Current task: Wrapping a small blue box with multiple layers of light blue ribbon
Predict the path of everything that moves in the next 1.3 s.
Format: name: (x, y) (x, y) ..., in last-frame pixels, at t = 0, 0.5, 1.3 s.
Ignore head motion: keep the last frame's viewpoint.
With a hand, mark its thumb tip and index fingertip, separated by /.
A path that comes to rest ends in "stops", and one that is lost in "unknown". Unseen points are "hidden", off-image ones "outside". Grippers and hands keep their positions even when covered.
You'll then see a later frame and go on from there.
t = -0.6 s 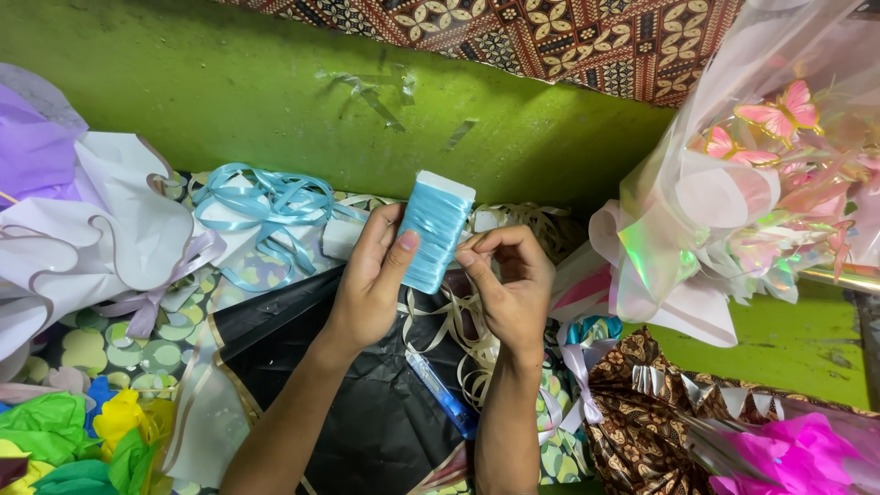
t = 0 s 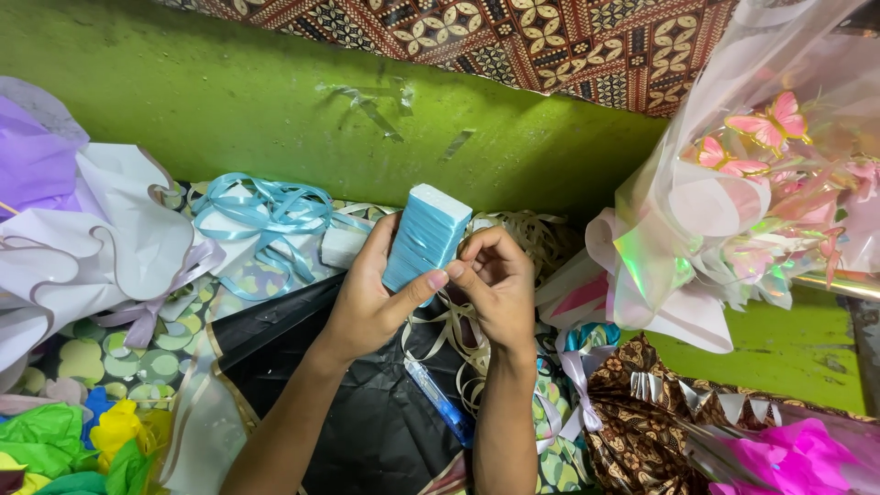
small box wrapped in light blue ribbon: (426, 242) (304, 222) (285, 222)
left hand: (447, 281)/(433, 223) (324, 251)/(312, 199) (306, 246)/(300, 210)
right hand: (449, 259)/(467, 258) (439, 260)/(457, 261) (394, 331)/(403, 307)

